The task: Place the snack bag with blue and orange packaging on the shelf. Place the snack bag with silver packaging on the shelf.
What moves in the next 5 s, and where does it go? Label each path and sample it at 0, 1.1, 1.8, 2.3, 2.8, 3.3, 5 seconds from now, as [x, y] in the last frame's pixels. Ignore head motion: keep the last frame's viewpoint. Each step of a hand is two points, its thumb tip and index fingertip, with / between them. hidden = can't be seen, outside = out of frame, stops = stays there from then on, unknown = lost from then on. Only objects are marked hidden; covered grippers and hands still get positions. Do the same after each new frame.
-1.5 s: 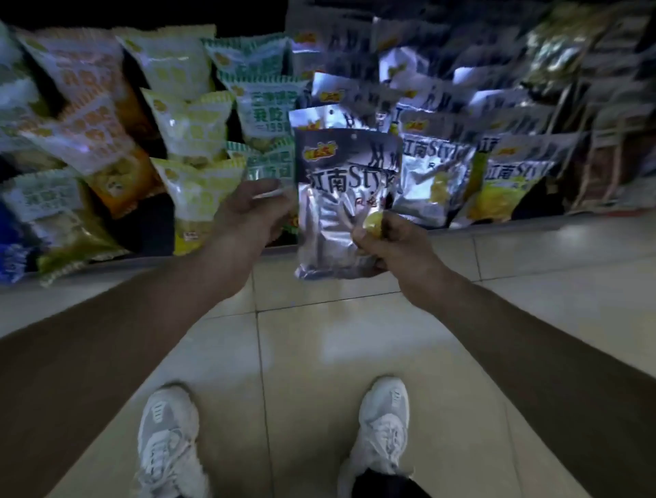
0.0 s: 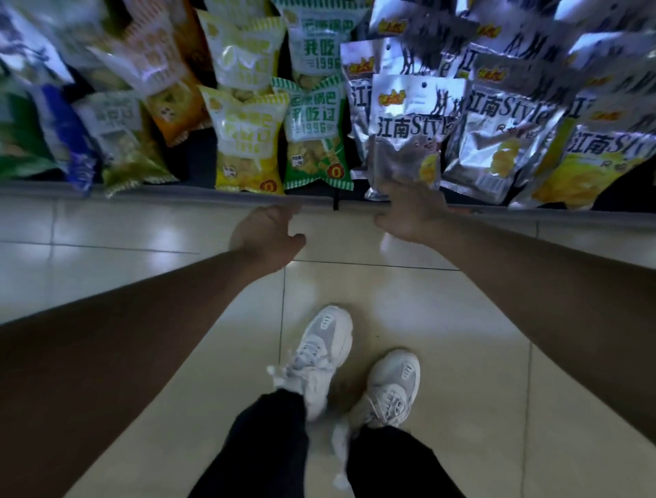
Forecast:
silver Jiangnan Style snack bag: [412, 136] hidden [401, 144] stops
blue and white 1996 snack bag: [67, 139] outside outside [40, 109] [111, 118] [129, 89] [53, 102]
left hand: [304, 231]/[298, 200] [69, 187]/[56, 160] [32, 171]/[45, 176] [74, 142]/[74, 131] [114, 152]/[120, 131] [120, 171]/[102, 166] unknown
right hand: [376, 217]/[377, 178] [48, 160]/[77, 151] [63, 142]/[42, 132] [137, 169]/[142, 156] [176, 139]/[176, 129] [170, 102]/[167, 100] [65, 110]/[79, 121]

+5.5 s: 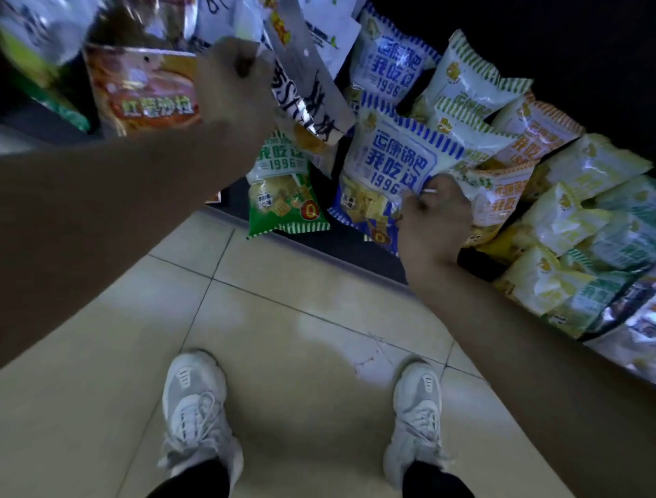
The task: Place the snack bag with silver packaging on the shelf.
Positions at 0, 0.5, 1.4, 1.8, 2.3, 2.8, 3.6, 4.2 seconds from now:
blue and white 1996 snack bag: [392, 173] [362, 108] [356, 133] stops
silver Jiangnan Style snack bag: hidden [247, 146] [331, 280] [490, 424] outside outside outside outside
right hand: [408, 186]/[417, 195] [374, 130]/[376, 125] [333, 325]/[345, 308] [467, 427]/[456, 405] outside outside outside outside

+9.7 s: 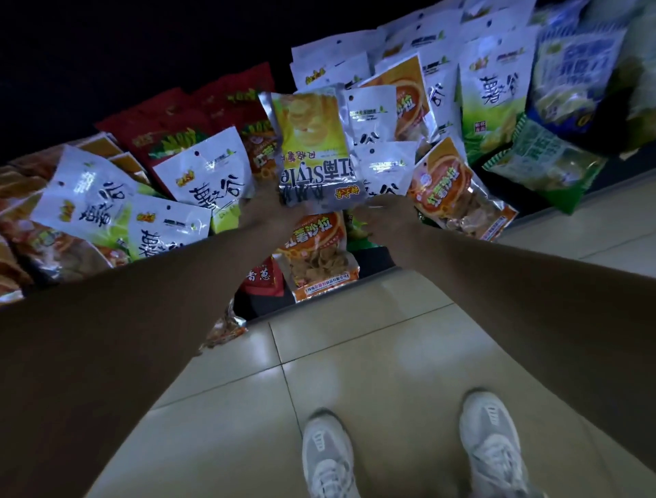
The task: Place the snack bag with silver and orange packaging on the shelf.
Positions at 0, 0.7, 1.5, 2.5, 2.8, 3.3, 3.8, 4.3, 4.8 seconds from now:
silver and yellow-orange Jiangnan Style chip bag: [313, 149] [290, 181] [411, 307] [542, 263] [494, 257] [500, 237] [527, 225] [575, 240] [599, 256]
orange sweet potato snack bag: [459, 193] [459, 193] [459, 193] [459, 193] [459, 193] [459, 193] [459, 193] [467, 196] [486, 191]
white and green chip bag: [381, 180] [381, 180] [381, 180] [377, 186] [376, 188] [400, 189] stops
left hand: [319, 198]/[283, 191] [253, 151]/[254, 153] [394, 253]/[381, 243] unknown
right hand: [350, 211]/[357, 212] [355, 217]/[366, 179] [463, 348]/[464, 298] [567, 303]/[572, 297] [515, 292]/[519, 286] [511, 270]/[517, 262] [537, 256]/[544, 252] [588, 276]/[594, 270] [614, 291]/[620, 286]

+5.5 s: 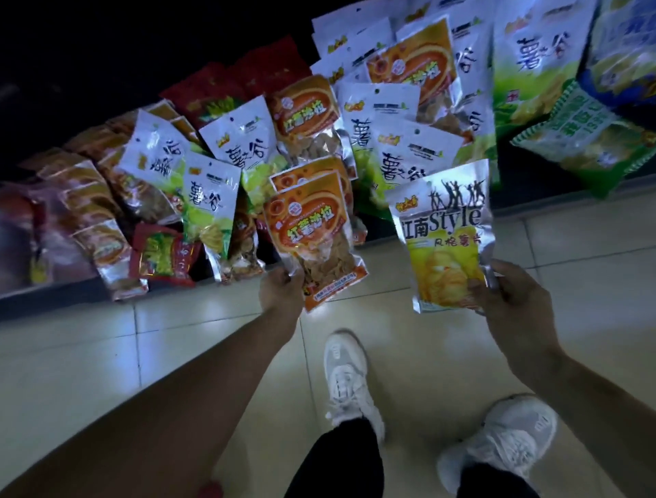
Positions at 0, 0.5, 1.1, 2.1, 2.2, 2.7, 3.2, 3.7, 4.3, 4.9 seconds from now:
silver and yellow-orange Jiangnan Style chip bag: [444, 238] [403, 237] [346, 252] [371, 265] [374, 267] [348, 257] [281, 329] [261, 339] [251, 314] [241, 308]
orange sweet potato snack bag: [314, 239] [308, 209] [320, 195] stops
orange sweet potato snack bag: [420, 77] [420, 77] [420, 77] [453, 57] [466, 50] [477, 138] [317, 205] [287, 206] [278, 211] [278, 211]
white and green chip bag: [248, 149] [248, 149] [248, 149] [248, 149] [248, 149] [248, 149] [248, 149] [248, 149] [241, 138] [234, 104]
left hand: [299, 268]/[300, 281] [305, 227]/[300, 232] [349, 270]/[345, 260] [385, 276]/[374, 273] [388, 277]/[376, 273] [362, 269]/[353, 268] [294, 342]/[285, 335] [272, 349]/[265, 345] [261, 324]/[254, 320] [251, 319]/[249, 316]
right hand: [471, 284]/[473, 267] [424, 270]/[428, 259] [386, 264]/[386, 252] [484, 97]/[483, 99] [496, 95]/[496, 96] [507, 176]/[511, 177] [353, 224]/[350, 225] [314, 224]/[321, 226] [233, 159]/[264, 121] [245, 131]/[256, 125]

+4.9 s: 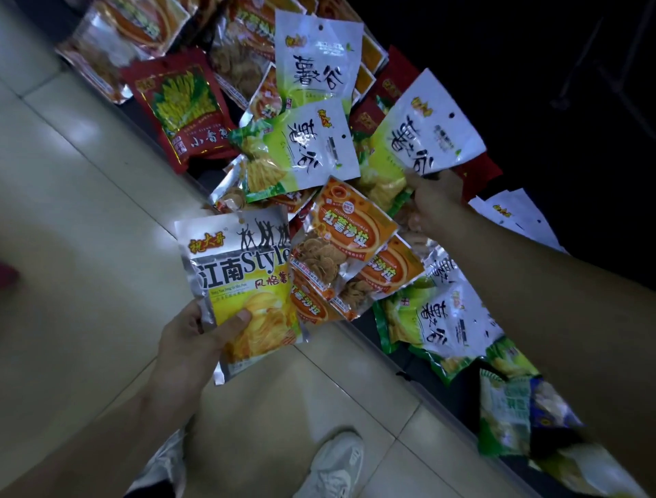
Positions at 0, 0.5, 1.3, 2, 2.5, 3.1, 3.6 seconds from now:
silver and yellow-orange Jiangnan Style chip bag: [244, 290] [322, 333] [424, 413] outside outside outside outside
white and green chip bag: [418, 139] [559, 271] [473, 348] [473, 348] [473, 348] [473, 348] hidden
left hand: [245, 313]/[240, 301] [321, 358]/[316, 341] [415, 442]/[407, 417] outside outside outside outside
right hand: [406, 170]/[414, 174] [545, 303]/[564, 297] [458, 434]/[440, 419] outside outside outside outside

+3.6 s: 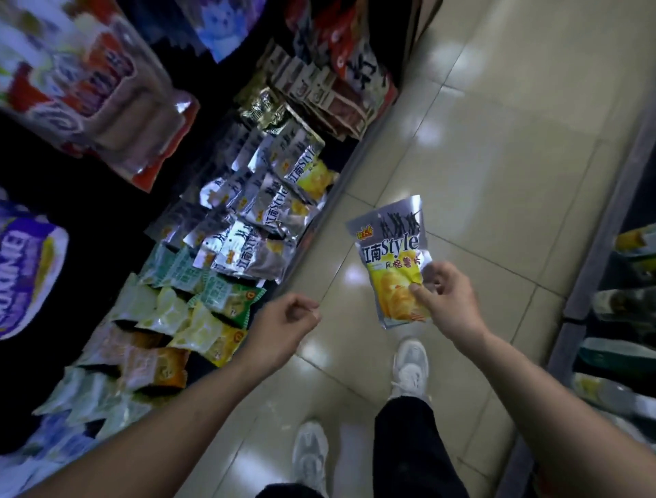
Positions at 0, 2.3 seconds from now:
silver Jiangnan Style snack bag: [279, 208] [250, 196]
silver and yellow-orange Jiangnan Style chip bag: [395, 263] [285, 212]
left hand: [321, 315]/[317, 310] [266, 193]/[234, 184]
right hand: [409, 287]/[417, 276] [299, 205]/[304, 198]

